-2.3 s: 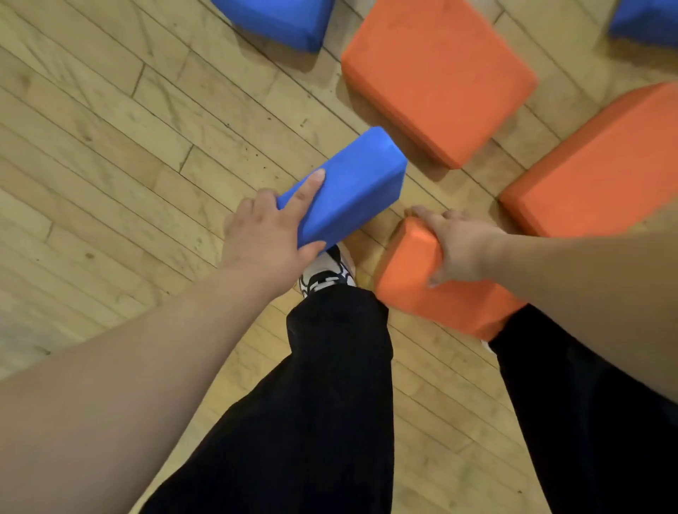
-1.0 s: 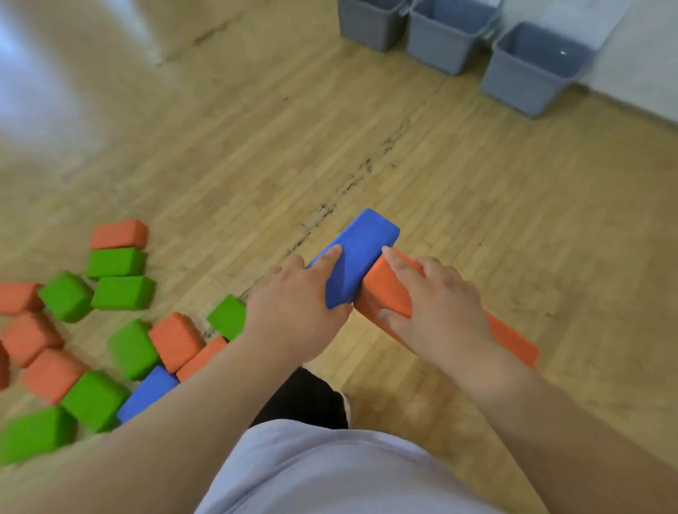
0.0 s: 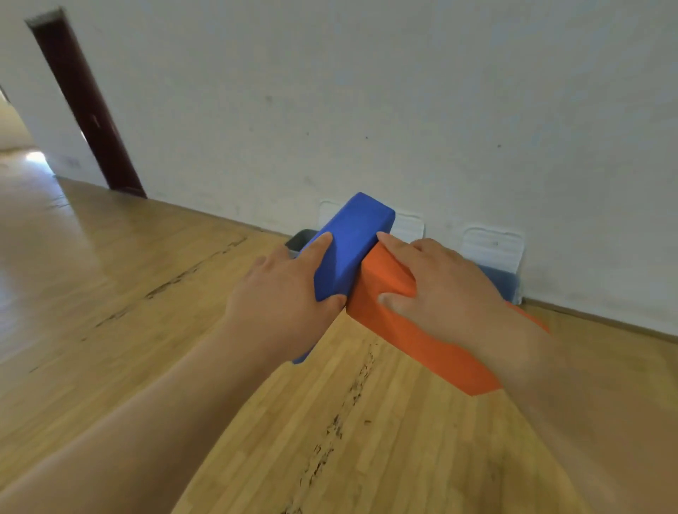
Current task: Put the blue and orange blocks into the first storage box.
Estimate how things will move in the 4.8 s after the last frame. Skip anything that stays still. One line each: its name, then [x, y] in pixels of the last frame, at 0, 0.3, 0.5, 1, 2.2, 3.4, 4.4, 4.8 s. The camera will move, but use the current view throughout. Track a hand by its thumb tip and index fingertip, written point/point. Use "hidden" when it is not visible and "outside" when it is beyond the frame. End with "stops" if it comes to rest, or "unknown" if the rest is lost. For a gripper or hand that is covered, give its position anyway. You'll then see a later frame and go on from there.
blue foam block: [344, 249] [359, 207] [351, 199] [287, 180] [284, 184] [290, 223] [321, 258] [342, 276]
orange foam block: [429, 320] [430, 245] [408, 231] [319, 202] [312, 187] [311, 230] [308, 251] [308, 251]
left hand: [342, 284]/[324, 222] [372, 211]/[353, 168] [354, 197]/[338, 162] [267, 172]/[260, 146] [276, 162]/[271, 152] [288, 197]/[284, 193] [308, 227]/[310, 225] [312, 236]/[315, 232]
right hand: [379, 291]/[384, 226] [398, 218]/[391, 168] [378, 206]/[373, 162] [290, 180]/[288, 147] [302, 170]/[303, 153] [311, 213]/[321, 212] [318, 229]/[326, 230] [327, 249]/[340, 245]

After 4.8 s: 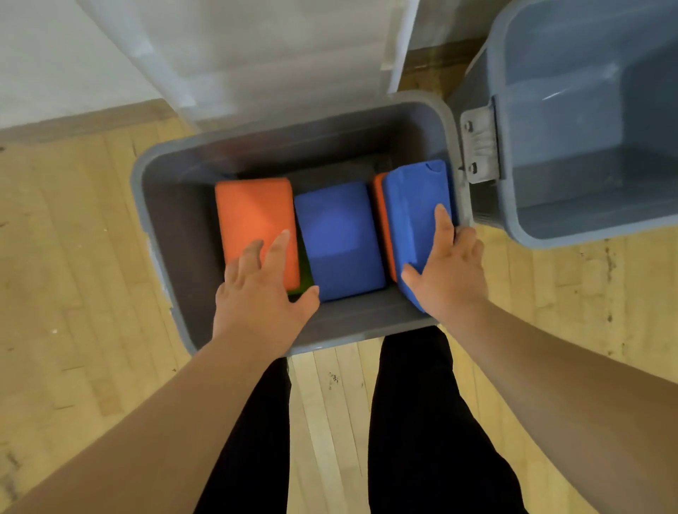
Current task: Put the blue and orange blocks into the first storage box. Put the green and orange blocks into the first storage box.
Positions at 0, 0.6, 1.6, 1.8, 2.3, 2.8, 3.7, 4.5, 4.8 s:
left hand: [316, 283]/[280, 225] [129, 486]/outside unknown
right hand: [405, 264]/[445, 205] [435, 383]/[569, 191] unknown

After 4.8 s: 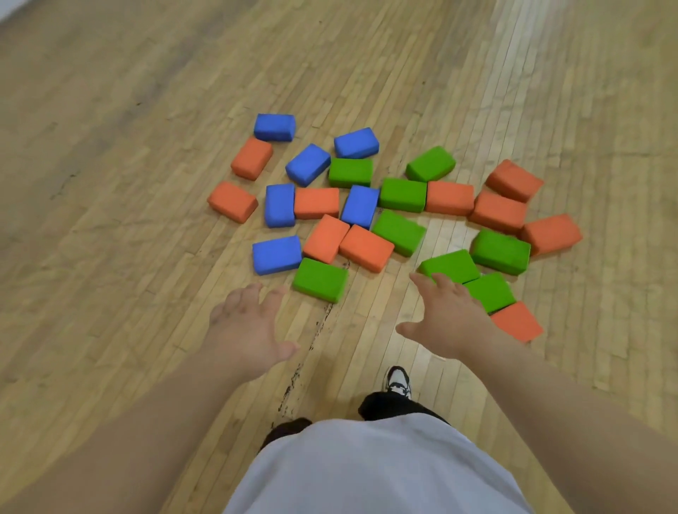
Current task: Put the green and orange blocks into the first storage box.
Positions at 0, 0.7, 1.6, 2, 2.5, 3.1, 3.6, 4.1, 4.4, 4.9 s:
green foam block: [320, 280] [320, 280] [315, 280] [308, 280] [252, 221] [290, 134] [349, 227] outside outside hidden
orange foam block: [367, 248] [367, 248] [359, 249] [350, 267] [319, 200] [352, 91] [335, 137] outside outside outside
left hand: [301, 337]/[281, 279] [304, 215]/[297, 187] [333, 287]/[336, 266] [327, 280]/[324, 264] [280, 203]/[255, 190] [319, 107]/[280, 90] [338, 168]/[279, 196] outside unknown
right hand: [395, 323]/[414, 269] [360, 209]/[370, 185] [362, 256]/[355, 230] [348, 267]/[340, 246] [304, 204]/[289, 180] [346, 95]/[308, 74] [334, 151]/[282, 157] outside unknown

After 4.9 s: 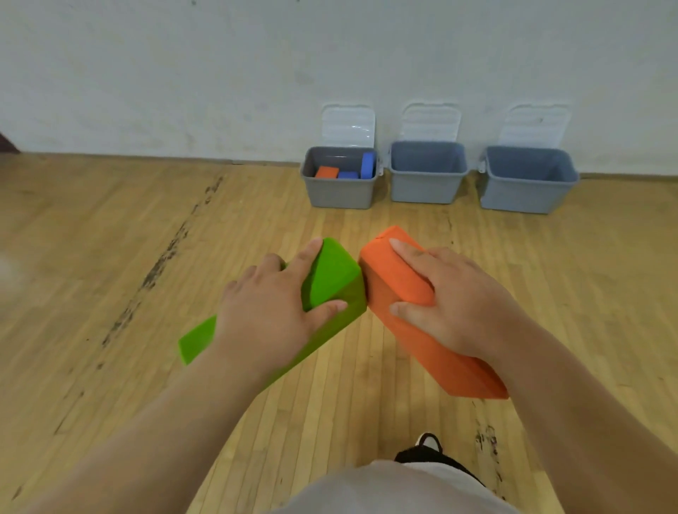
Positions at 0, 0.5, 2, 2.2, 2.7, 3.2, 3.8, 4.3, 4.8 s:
green foam block: [281, 315] [364, 178] [340, 59] [328, 65] [314, 103] [323, 159] [324, 167] [323, 141] [323, 141]
orange foam block: [428, 314] [466, 187] [387, 75] [373, 82] [344, 117] [346, 164] stops
left hand: [346, 293]/[314, 223] [413, 162]/[383, 118] [358, 51]/[344, 40] [344, 59]/[333, 50] [317, 99]/[308, 96] [318, 153]/[312, 153] [327, 169]/[313, 162] [321, 136]/[316, 130] [333, 90]/[338, 81]
right hand: [391, 301]/[401, 228] [441, 174]/[442, 123] [376, 70]/[374, 52] [364, 77]/[365, 61] [342, 110]/[352, 103] [348, 166]/[349, 159] [343, 176]/[344, 168] [341, 143]/[350, 140] [359, 106]/[376, 106]

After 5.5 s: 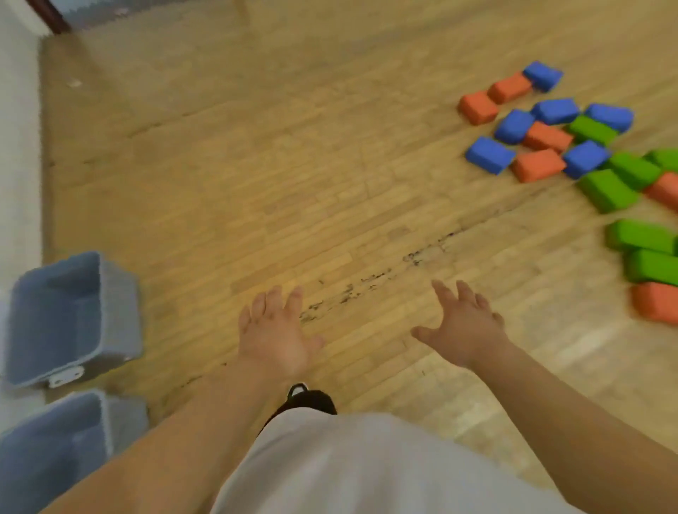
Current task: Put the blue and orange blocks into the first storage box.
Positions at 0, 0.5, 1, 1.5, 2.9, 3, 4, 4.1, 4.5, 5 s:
blue foam block: [490, 155] [490, 155] [490, 155] [490, 155] [492, 152] [483, 164] [509, 91] [512, 73] [583, 48] [651, 59]
orange foam block: [538, 165] [538, 165] [538, 165] [538, 165] [540, 162] [539, 171] [571, 82] [575, 64] outside outside
left hand: [325, 329]/[296, 281] [412, 180]/[403, 148] [488, 109]/[483, 85] [564, 60]/[555, 40] [520, 146]/[518, 137] [508, 158]/[507, 151] [537, 59]/[517, 54] [544, 37]/[524, 30] outside outside
right hand: [411, 325]/[438, 276] [479, 205]/[517, 185] [539, 132]/[571, 117] [619, 75]/[639, 62] [545, 155]/[536, 145] [540, 167]/[529, 156] [562, 70]/[552, 64] [570, 51]/[558, 45] outside outside

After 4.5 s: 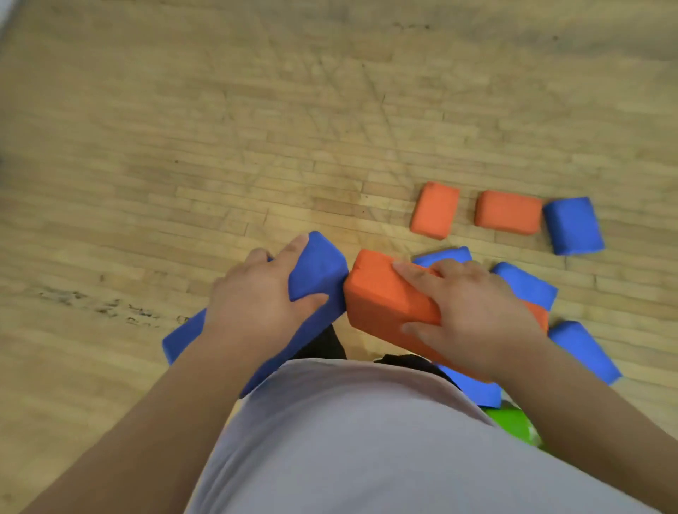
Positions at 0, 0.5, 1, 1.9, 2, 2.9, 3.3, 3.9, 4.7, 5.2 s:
blue foam block: [263, 313] [56, 489] outside outside outside outside outside outside outside outside
orange foam block: [434, 313] [199, 376] outside outside outside outside outside outside outside outside
left hand: [320, 289]/[296, 228] [40, 476]/outside unknown
right hand: [401, 324]/[400, 253] [176, 428]/[113, 343] outside outside outside outside outside outside outside outside

